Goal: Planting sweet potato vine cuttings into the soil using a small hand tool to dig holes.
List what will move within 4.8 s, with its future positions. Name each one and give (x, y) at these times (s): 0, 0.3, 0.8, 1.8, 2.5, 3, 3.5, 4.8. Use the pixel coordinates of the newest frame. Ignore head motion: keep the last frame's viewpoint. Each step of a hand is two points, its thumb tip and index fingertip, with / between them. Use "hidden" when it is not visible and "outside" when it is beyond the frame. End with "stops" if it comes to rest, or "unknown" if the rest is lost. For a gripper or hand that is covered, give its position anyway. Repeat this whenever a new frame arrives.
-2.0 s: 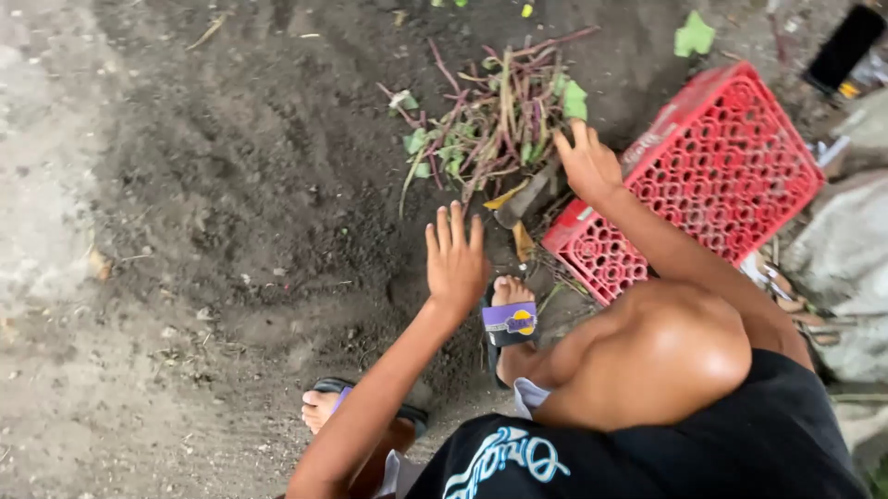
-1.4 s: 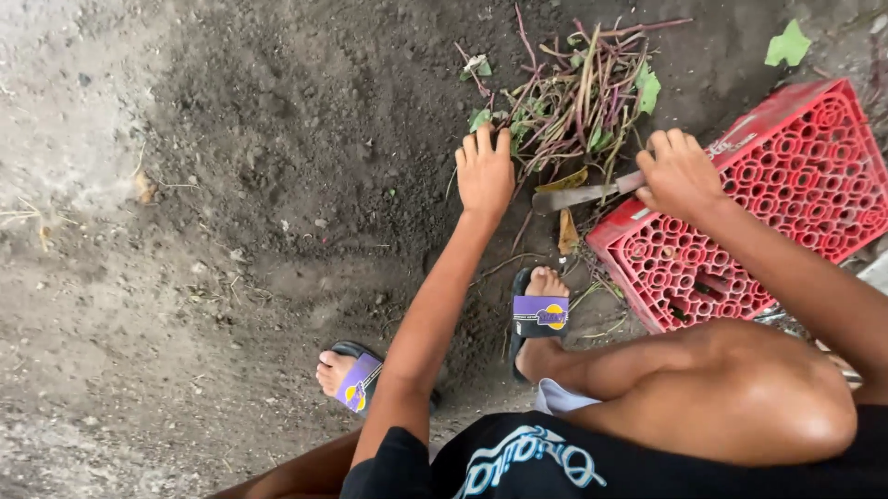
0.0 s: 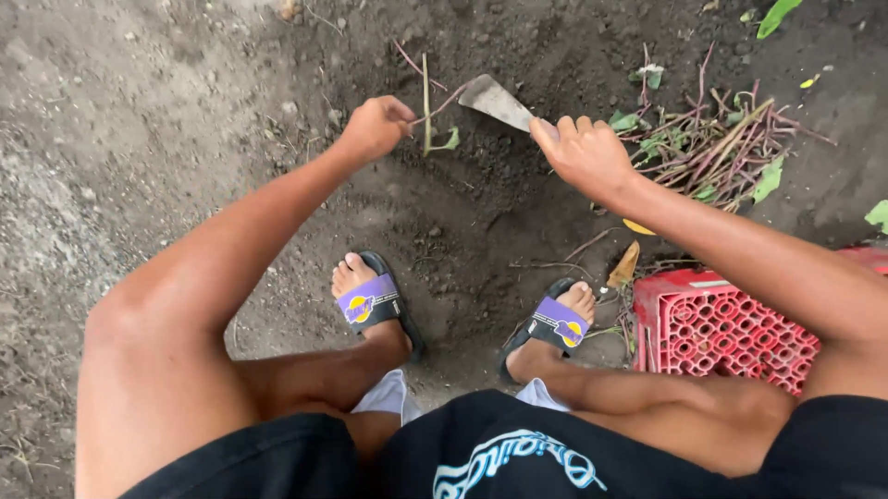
small metal digging knife: (508, 109) (510, 98) (523, 87) (478, 62) (449, 6) (435, 42) (425, 34) (419, 33)
green vine cutting with leaf: (427, 111) (320, 154) (320, 154) (320, 154) (320, 154) (320, 154) (320, 154) (330, 192)
long curved purple vine cutting: (444, 104) (355, 123) (355, 123) (355, 123) (355, 123) (355, 123) (355, 123) (364, 131)
short purple vine cutting: (415, 65) (382, 89) (328, 128) stops
left hand: (406, 126)/(408, 118) (427, 92)/(426, 51) (369, 136)/(366, 135) (422, 110)/(426, 46) (425, 73)/(423, 49) (395, 71)/(419, 8) unknown
right hand: (549, 131)/(540, 120) (566, 108)/(541, 89) (583, 109)/(554, 85) (527, 89)/(504, 53) (496, 46)/(469, 4) (516, 76)/(472, 58) (504, 56)/(464, 44) (489, 49)/(447, 35)

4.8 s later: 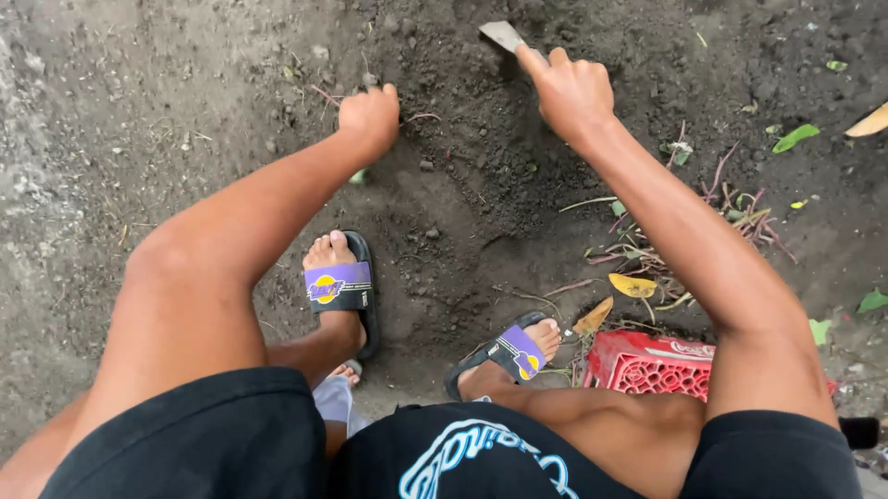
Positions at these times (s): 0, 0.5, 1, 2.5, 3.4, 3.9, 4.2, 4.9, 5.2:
small metal digging knife: (511, 42) (555, 45) (556, 41) (583, 2) (554, 22) (571, 35) (567, 25) (578, 39) (541, 68)
green vine cutting with leaf: (358, 169) hidden hidden outside (506, 4) outside outside outside outside
long curved purple vine cutting: (413, 118) hidden hidden (460, 110) hidden hidden hidden hidden hidden
right hand: (559, 81)/(527, 51) (585, 62)/(600, 61) (610, 78)/(594, 51) (601, 46)/(597, 20) (591, 62)/(572, 28) (587, 82)/(581, 51) (598, 83)/(582, 38) (614, 102)/(596, 52) (577, 119)/(561, 78)

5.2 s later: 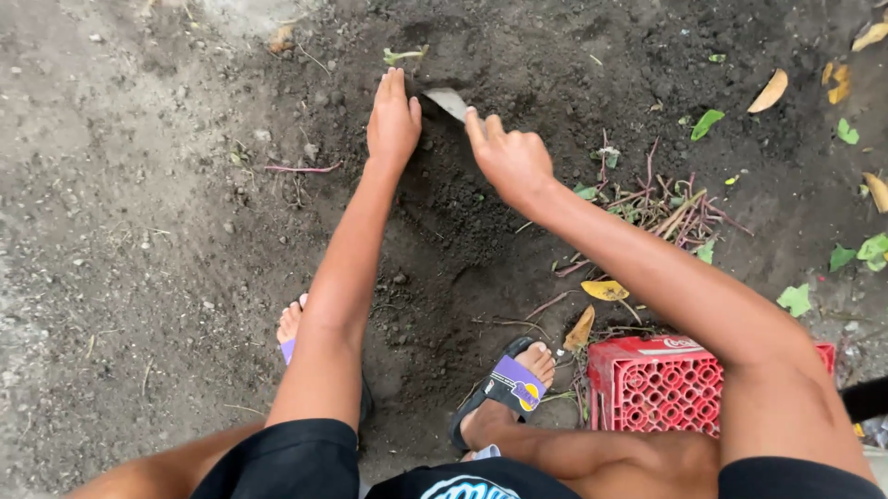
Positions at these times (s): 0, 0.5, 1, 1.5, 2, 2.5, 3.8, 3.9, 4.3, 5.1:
small metal digging knife: (454, 105) (464, 99) (477, 98) (489, 136) (498, 130) (502, 132) (517, 76) (511, 80) (519, 81) (528, 60)
long curved purple vine cutting: hidden hidden hidden (388, 146) (387, 94) (305, 99) (339, 120) (333, 137) (364, 125) (431, 130)
left hand: (414, 99)/(401, 70) (431, 132)/(415, 95) (378, 115)/(368, 90) (387, 170)/(379, 164) (362, 139)/(371, 139) (346, 152)/(344, 142) (340, 151)/(337, 154) (344, 151)/(342, 150) (375, 145)/(374, 141) (449, 146)/(449, 144)
right hand: (499, 142)/(474, 110) (499, 136)/(485, 112) (525, 148)/(503, 105) (535, 175)/(513, 147) (549, 173)/(524, 137) (555, 172)/(529, 137) (550, 108)/(539, 86) (546, 110)/(538, 91) (554, 118)/(541, 87) (571, 102)/(541, 75)

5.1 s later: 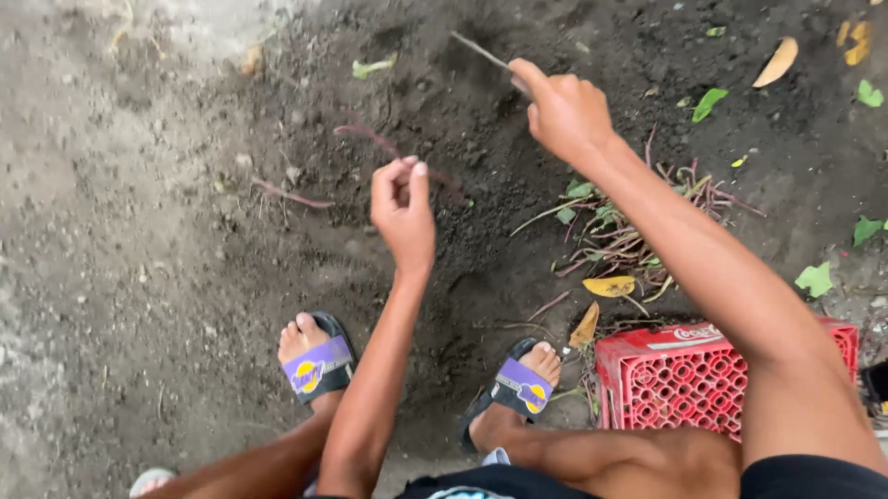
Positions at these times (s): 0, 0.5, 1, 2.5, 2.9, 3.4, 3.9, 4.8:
small metal digging knife: (497, 62) (507, 58) (497, 77) (549, 62) (540, 77) (514, 83) (507, 51) (522, 87)
long curved purple vine cutting: (395, 152) (430, 152) (445, 61) (461, 56) (448, 70) (436, 74) (471, 41) hidden
left hand: (416, 169)/(415, 165) (450, 172)/(451, 163) (465, 86)/(466, 78) (469, 61)/(470, 61) (470, 67)/(467, 69) (463, 66)/(461, 70) (479, 80)/(448, 40) (470, 75)/(464, 55)
right hand: (546, 102)/(512, 77) (543, 104)/(524, 64) (548, 118)/(518, 81) (577, 105)/(561, 57) (566, 126)/(558, 82) (554, 125)/(535, 85) (556, 89)/(532, 64) (570, 135)/(546, 104)

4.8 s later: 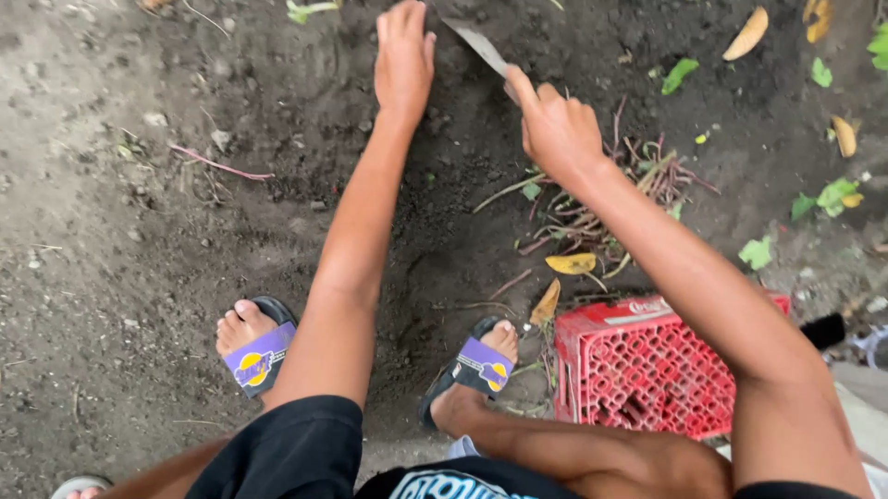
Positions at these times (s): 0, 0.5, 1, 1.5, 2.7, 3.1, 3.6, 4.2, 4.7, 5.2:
small metal digging knife: (488, 54) (490, 52) (506, 56) (517, 61) (383, 153) (403, 131) (402, 137) (394, 134) (392, 113) (411, 148)
short purple vine cutting: (221, 166) (221, 166) (221, 166) (221, 166) (308, 91) (323, 74) (277, 119) (313, 124) (282, 129) (317, 81)
thin pale green vine stem: (505, 191) (505, 191) (508, 195) (512, 200) (486, 254) stops
left hand: (429, 37)/(423, 12) (427, 44)/(422, 25) (512, 182)/(511, 160) (506, 221)/(500, 197) (335, 130)/(327, 100) (347, 114)/(338, 85) (302, 138)/(305, 116) (309, 131)/(321, 106) (291, 130)/(229, 113) (320, 108)/(303, 80)
right hand: (538, 111)/(514, 74) (550, 104)/(520, 74) (561, 106)/(535, 70) (571, 115)/(548, 80) (432, 192)/(407, 150) (452, 169)/(425, 123) (462, 170)/(425, 134) (434, 153)/(403, 135) (459, 152)/(413, 126) (478, 178)/(432, 143)

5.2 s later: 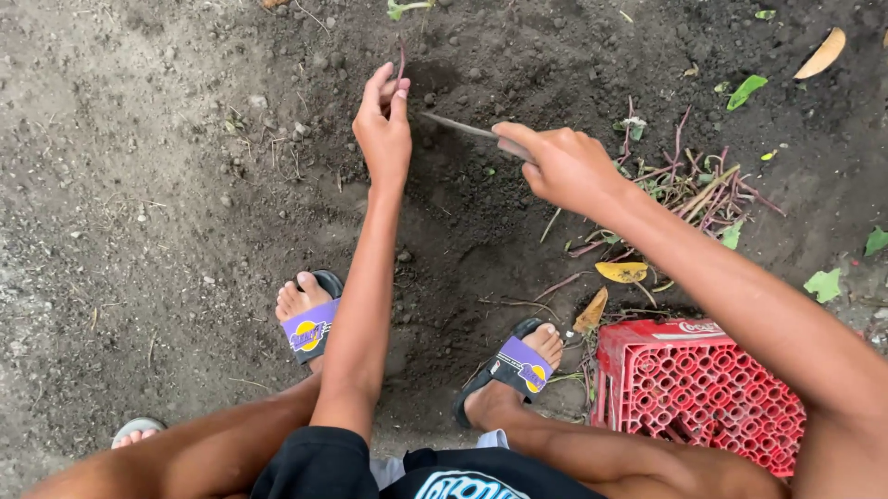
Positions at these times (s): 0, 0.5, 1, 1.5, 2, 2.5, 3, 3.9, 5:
small metal digging knife: (479, 132) (473, 121) (508, 128) (579, 103) (627, 118) (511, 108) (463, 100) (471, 114) (461, 82)
short purple vine cutting: (400, 67) (408, 81) (420, 68) (509, 151) hidden hidden hidden hidden hidden
thin pale green vine stem: (551, 223) (551, 223) (551, 223) (551, 223) (561, 149) (413, 76) (397, 55) (411, 79) (436, 83)
left hand: (398, 92)/(387, 65) (411, 87)/(410, 81) (420, 81)/(424, 76) (495, 167)/(501, 166) (528, 176)/(527, 176) (404, 75)/(410, 71) (414, 76)/(414, 71) (422, 87)/(420, 76) (434, 97)/(426, 86)
right hand: (538, 163)/(498, 128) (545, 158)/(495, 126) (572, 159)/(526, 126) (634, 136)/(597, 94) (675, 151)/(648, 113) (572, 142)/(536, 102) (523, 134)/(486, 110) (535, 149)/(501, 120) (532, 112)/(486, 85)

